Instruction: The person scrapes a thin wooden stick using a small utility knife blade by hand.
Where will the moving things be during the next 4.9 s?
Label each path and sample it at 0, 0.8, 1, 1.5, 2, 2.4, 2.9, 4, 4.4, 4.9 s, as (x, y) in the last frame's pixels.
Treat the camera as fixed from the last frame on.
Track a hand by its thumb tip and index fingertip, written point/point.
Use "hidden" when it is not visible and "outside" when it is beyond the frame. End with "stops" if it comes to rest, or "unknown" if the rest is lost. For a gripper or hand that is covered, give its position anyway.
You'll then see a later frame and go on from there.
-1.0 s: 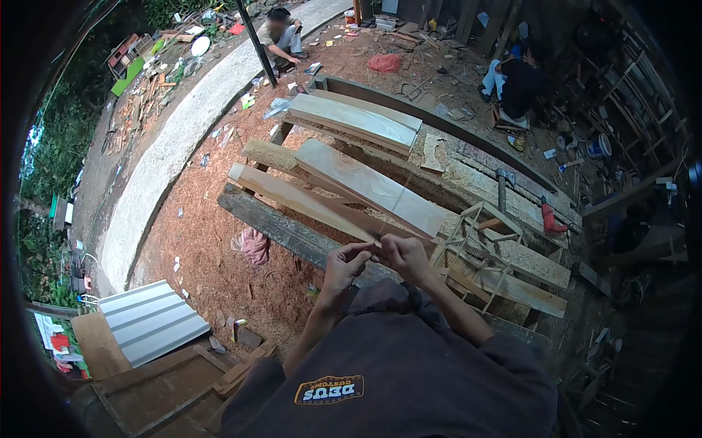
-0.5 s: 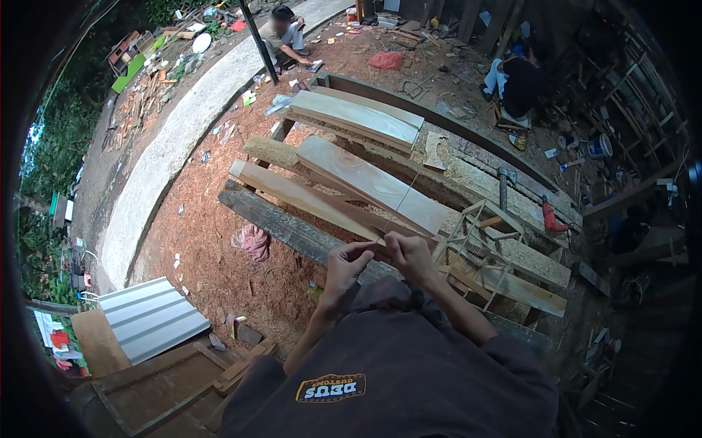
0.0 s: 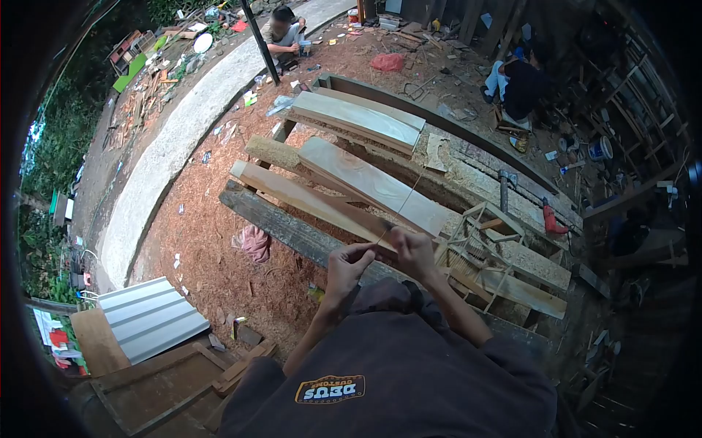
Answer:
thin wooden stick: (398, 212) (385, 215) (384, 214) (392, 220) (392, 212) (394, 220) (397, 211) stops
small utility knife blade: (387, 235) (392, 220) (394, 221) (373, 252) (382, 234) (375, 248) (389, 236) (385, 237) (383, 228) (374, 243)
left hand: (373, 252)/(375, 244) (366, 248)/(370, 240) (365, 246)/(369, 238) (367, 258)/(373, 247) (370, 259)/(375, 244) (371, 255)/(376, 243) (371, 255)/(376, 245) (369, 256)/(373, 244) (363, 262)/(367, 250) (368, 253)/(371, 243)
right hand: (394, 232)/(394, 243) (397, 230)/(392, 233) (401, 228)/(398, 235) (379, 247)/(381, 250) (383, 244)/(388, 244) (376, 256)/(385, 252) (392, 236)/(398, 241) (389, 236)/(395, 243) (388, 228)/(383, 232) (378, 243)/(377, 231)

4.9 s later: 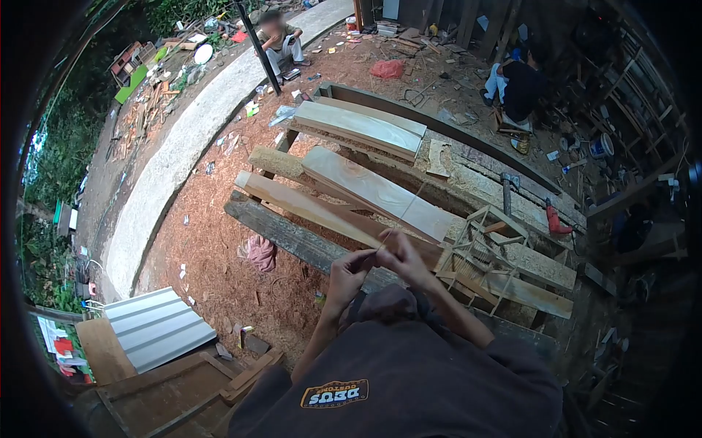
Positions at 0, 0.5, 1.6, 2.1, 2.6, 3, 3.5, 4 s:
thin wooden stick: (400, 220) (388, 223) (388, 208) (394, 212) (387, 215) (397, 205) (396, 220) (387, 226)
small utility knife blade: (380, 250) (372, 249) (376, 232) (387, 223) (366, 255) (376, 250) (384, 230) (380, 227)
right hand: (383, 250)/(381, 238) (381, 245)/(382, 233) (379, 239)/(381, 226) (386, 235)/(389, 223) (370, 255)/(374, 241) (375, 257)/(381, 235) (386, 245)/(387, 236) (391, 222)/(389, 223)

